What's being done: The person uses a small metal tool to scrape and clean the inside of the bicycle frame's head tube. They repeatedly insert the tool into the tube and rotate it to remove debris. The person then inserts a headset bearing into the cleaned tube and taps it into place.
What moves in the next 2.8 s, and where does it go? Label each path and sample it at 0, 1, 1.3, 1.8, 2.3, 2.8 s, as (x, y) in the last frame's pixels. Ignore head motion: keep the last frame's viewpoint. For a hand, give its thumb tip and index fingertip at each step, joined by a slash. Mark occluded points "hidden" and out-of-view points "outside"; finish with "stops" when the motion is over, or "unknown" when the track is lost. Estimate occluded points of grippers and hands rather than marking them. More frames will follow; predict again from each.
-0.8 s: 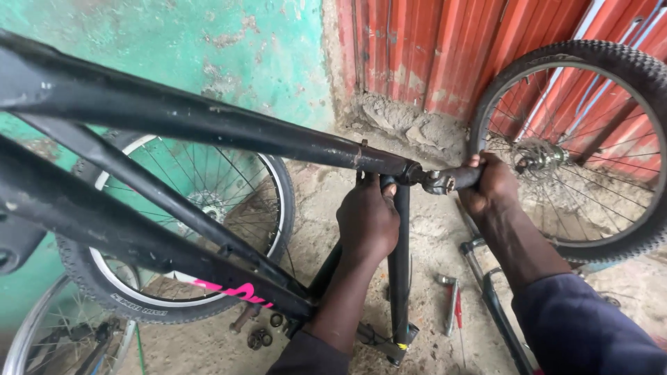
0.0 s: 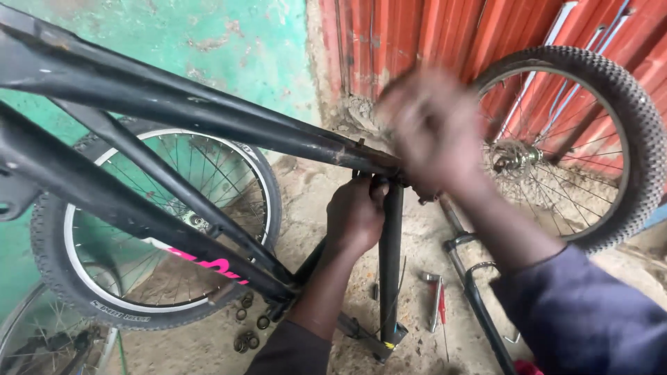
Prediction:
dark metal crank arm: (415, 156) (364, 177) (460, 167) (466, 186) (442, 148) (401, 230)
left hand: (379, 194)/(376, 197) (382, 194)/(378, 195) (372, 198)/(378, 183) (382, 196)/(377, 183) (374, 194)/(376, 189) (366, 200)/(370, 183)
right hand: (400, 100)/(392, 109) (304, 201)/(324, 192) (530, 82)/(521, 92) (528, 159)/(519, 162) (496, 14)/(493, 20) (399, 258)/(374, 261)

